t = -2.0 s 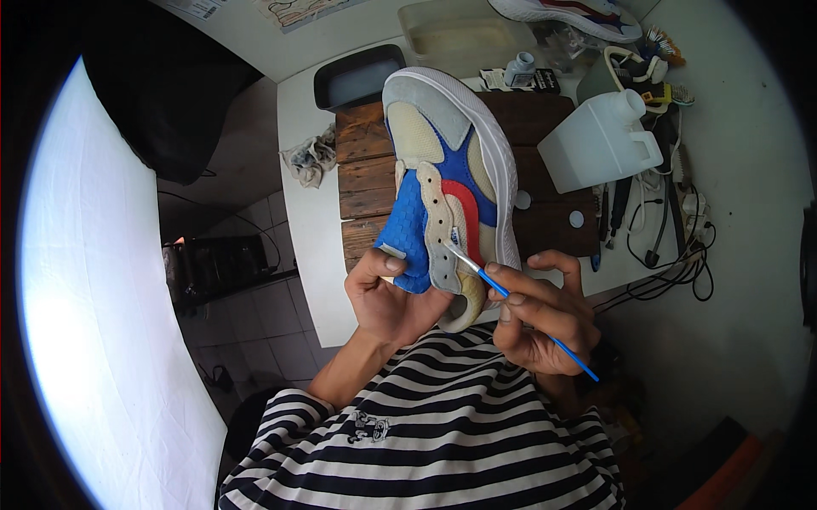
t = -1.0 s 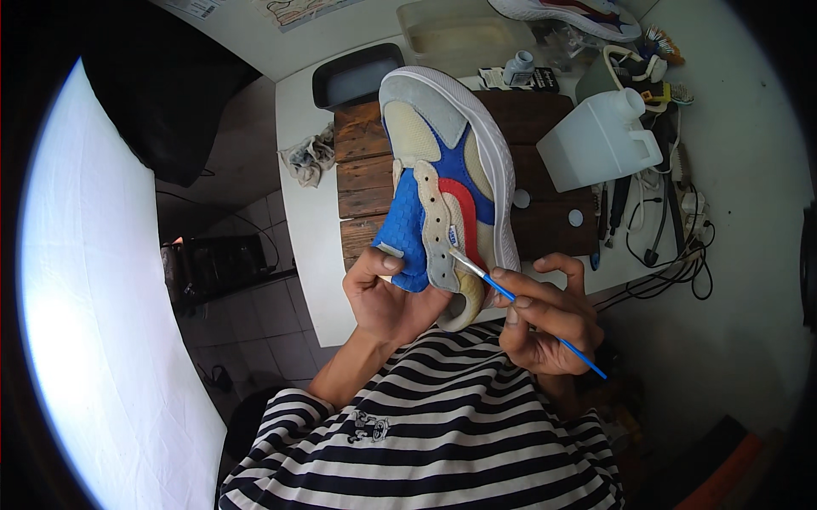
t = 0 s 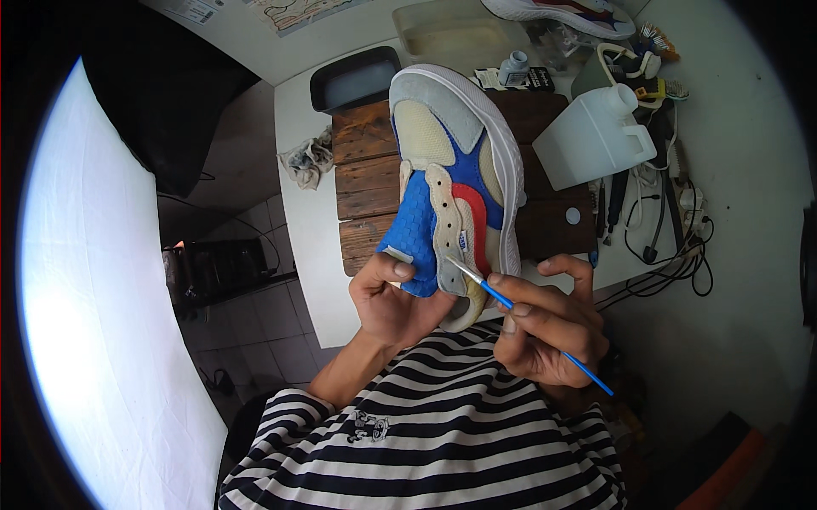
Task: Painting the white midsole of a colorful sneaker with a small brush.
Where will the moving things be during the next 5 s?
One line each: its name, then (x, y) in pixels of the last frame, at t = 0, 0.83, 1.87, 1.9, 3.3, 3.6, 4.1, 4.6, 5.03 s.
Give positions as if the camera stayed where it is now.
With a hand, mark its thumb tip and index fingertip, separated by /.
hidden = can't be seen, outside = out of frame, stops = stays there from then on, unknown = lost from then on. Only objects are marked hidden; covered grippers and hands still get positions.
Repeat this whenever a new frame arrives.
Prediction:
blue, cream and red sneaker: (456, 199) (459, 199) (428, 237) (428, 237) (429, 261) stops
small blue paintbrush: (529, 324) (529, 328) (567, 204) (565, 204) (497, 243) (500, 241) (499, 249) (496, 248) (506, 241)
left hand: (405, 273)/(450, 195) (403, 272)/(452, 201) (333, 185)/(413, 194) (336, 186)/(415, 195) (366, 196)/(423, 223) stops
right hand: (503, 312)/(524, 308) (502, 319)/(525, 311) (556, 208)/(561, 198) (554, 207)/(559, 196) (478, 247)/(479, 242) (479, 248)/(480, 243) (478, 252)/(482, 243) (475, 254)/(480, 246) (482, 250)/(487, 241)

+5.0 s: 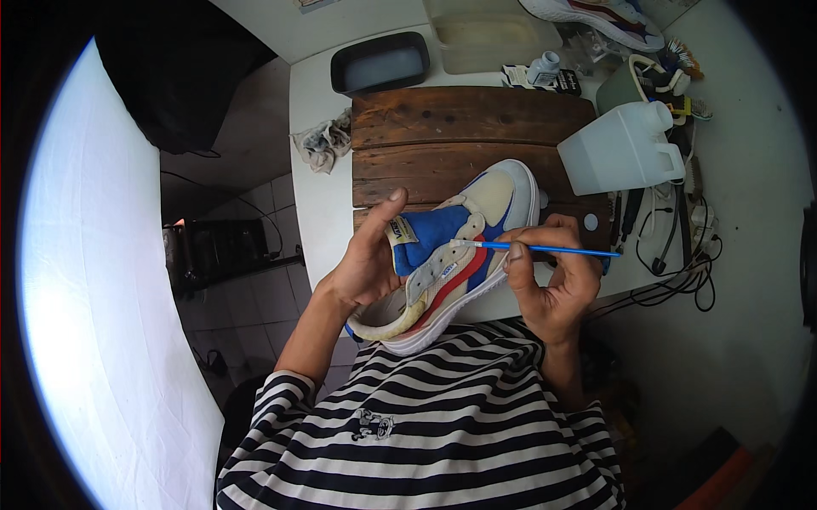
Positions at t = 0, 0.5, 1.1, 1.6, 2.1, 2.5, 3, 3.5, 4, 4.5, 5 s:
blue, cream and red sneaker: (451, 258) (450, 257) (442, 248) (433, 234) (441, 236) (445, 238) stops
small blue paintbrush: (535, 247) (530, 262) (578, 244) (582, 205) (603, 216) (538, 227) (531, 223) (538, 224) (526, 235) (523, 241) (529, 246)
left hand: (397, 185)/(446, 217) (397, 186)/(448, 218) (362, 183)/(429, 206) (344, 174)/(417, 184) (359, 174)/(431, 184) (365, 170)/(436, 190) (379, 177)/(437, 202) (382, 177)/(440, 198) stops
right hand: (509, 254)/(516, 246) (502, 261)/(509, 257) (556, 241)/(563, 237) (568, 205)/(575, 200) (588, 212)/(596, 209) (528, 229)/(532, 219) (512, 226)/(515, 220) (514, 224)/(518, 220) (507, 231)/(515, 226) (497, 244)/(504, 238) (500, 244)/(509, 233)

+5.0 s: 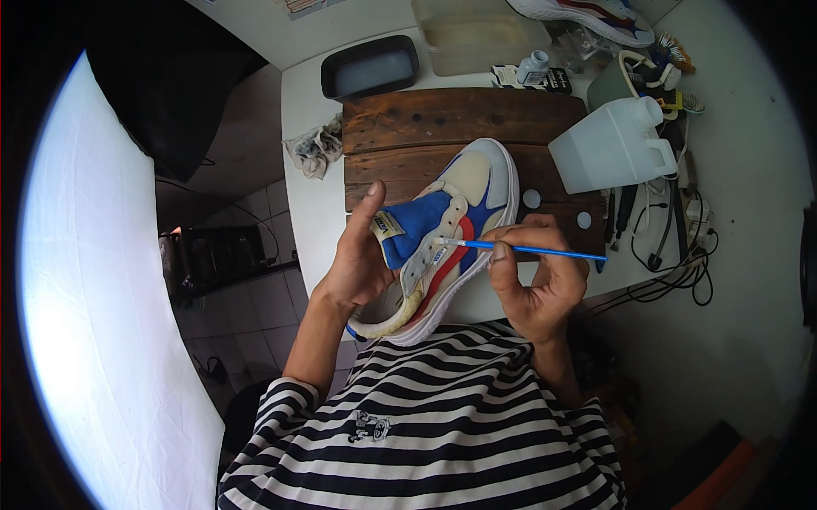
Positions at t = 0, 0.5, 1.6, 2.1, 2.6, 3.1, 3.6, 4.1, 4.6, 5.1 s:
blue, cream and red sneaker: (443, 245) (439, 234) (458, 248) (459, 249) (459, 249) (456, 249) (458, 247) (454, 245) (436, 230) (439, 230)
small blue paintbrush: (522, 249) (598, 209) (540, 251) (536, 256) (546, 250) (533, 263) (547, 258) (545, 250) (582, 205) (597, 214)
left hand: (374, 181)/(437, 202) (355, 183)/(423, 184) (381, 185)/(442, 198) (383, 180)/(450, 204) (383, 186)/(444, 197) (380, 180)/(447, 206) (380, 183)/(447, 203) (372, 176)/(444, 198) (349, 178)/(423, 182) (354, 177)/(425, 179)
right hand: (493, 248)/(502, 236) (580, 208)/(587, 204) (522, 252)/(528, 244) (517, 255)/(525, 248) (518, 253)/(528, 244) (512, 262)/(521, 252) (520, 256)/(530, 247) (518, 256)/(529, 247) (568, 204)/(574, 200) (577, 209)/(585, 205)

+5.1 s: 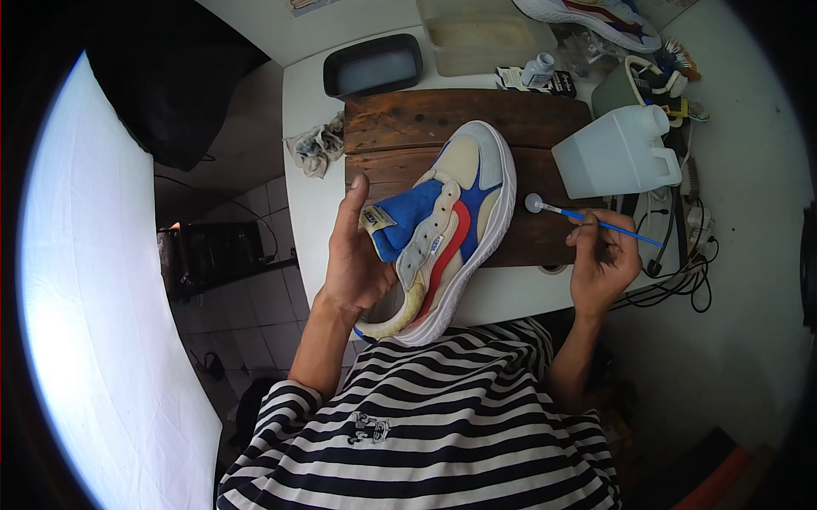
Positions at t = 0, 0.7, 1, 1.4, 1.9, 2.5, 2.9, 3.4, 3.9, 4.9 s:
blue, cream and red sneaker: (442, 236) (455, 249) (454, 249) (454, 249) (457, 248) (456, 246) (455, 246) (456, 245) (459, 246) (444, 233)
small blue paintbrush: (600, 223) (537, 259) (541, 263) (535, 272) (551, 271) (488, 333) (484, 343) (507, 332) (488, 342) (615, 233)
left hand: (357, 180)/(428, 184) (374, 187)/(450, 203) (374, 189)/(447, 204) (374, 186)/(449, 204) (377, 183)/(450, 204) (378, 185)/(452, 197) (376, 185)/(453, 199) (376, 184)/(452, 194) (377, 184)/(454, 198) (366, 179)/(432, 188)
right hand: (580, 218)/(588, 214) (519, 260)/(525, 252) (520, 265)/(527, 256) (513, 271)/(523, 262) (521, 266)/(534, 258) (477, 310)/(483, 306) (478, 317)/(480, 312) (486, 312)/(493, 309) (476, 314)/(482, 312) (601, 232)/(608, 226)

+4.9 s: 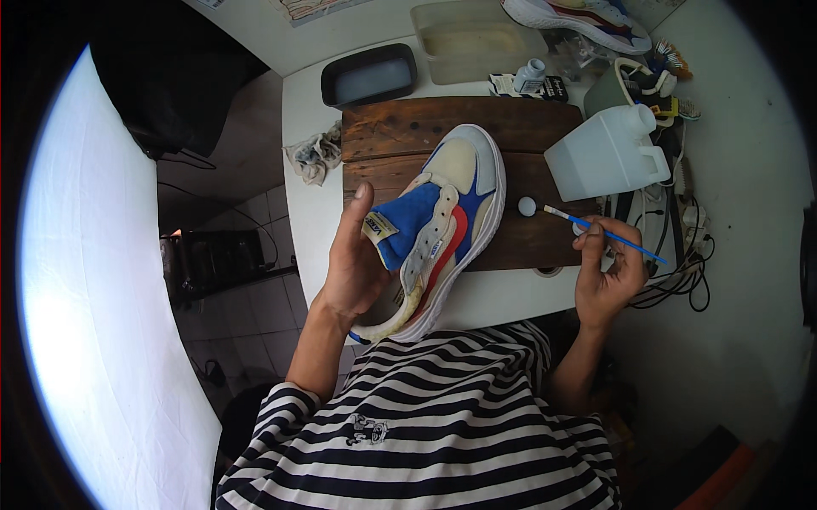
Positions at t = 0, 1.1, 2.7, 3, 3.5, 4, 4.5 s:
blue, cream and red sneaker: (437, 235) (439, 256) stops
small blue paintbrush: (605, 231) (611, 252) (525, 249) (530, 243) (530, 255) (515, 292) (503, 312)
left hand: (360, 182)/(426, 192) (390, 195)/(432, 216) (397, 198)/(437, 215) stops
right hand: (591, 230)/(598, 224) (611, 247)/(615, 239) (508, 249)/(511, 242) (505, 248)/(509, 240) (507, 257)/(514, 251) (495, 278)/(503, 271) (485, 299)/(486, 292)

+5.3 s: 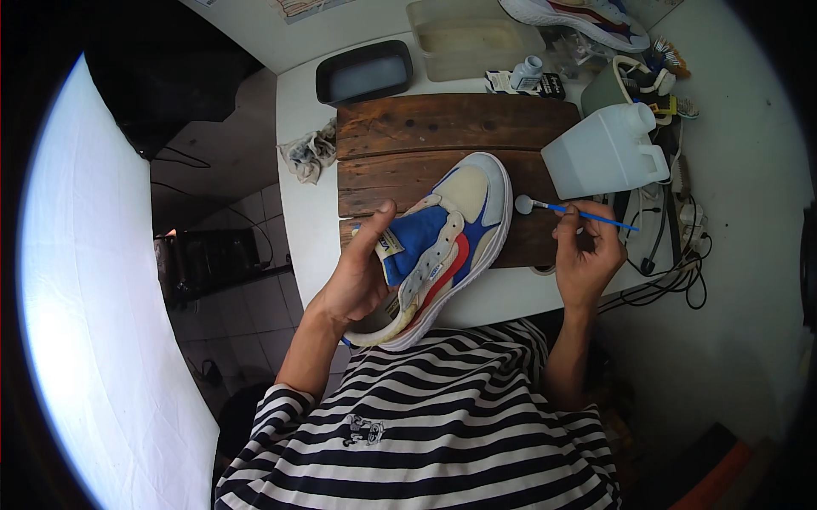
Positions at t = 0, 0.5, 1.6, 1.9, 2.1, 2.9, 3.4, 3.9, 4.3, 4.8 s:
small blue paintbrush: (583, 214) (591, 222) (525, 246) (531, 240) (528, 243) (535, 241) (522, 250) (528, 238) (531, 251) (604, 224)
right hand: (569, 214)/(574, 209) (578, 218)/(582, 214) (512, 247)/(517, 238) (517, 242)/(521, 237) (512, 245)/(517, 239) (513, 244)/(519, 239) (507, 243)/(511, 240) (505, 242)/(511, 236) (509, 250)/(515, 245) (591, 220)/(596, 216)

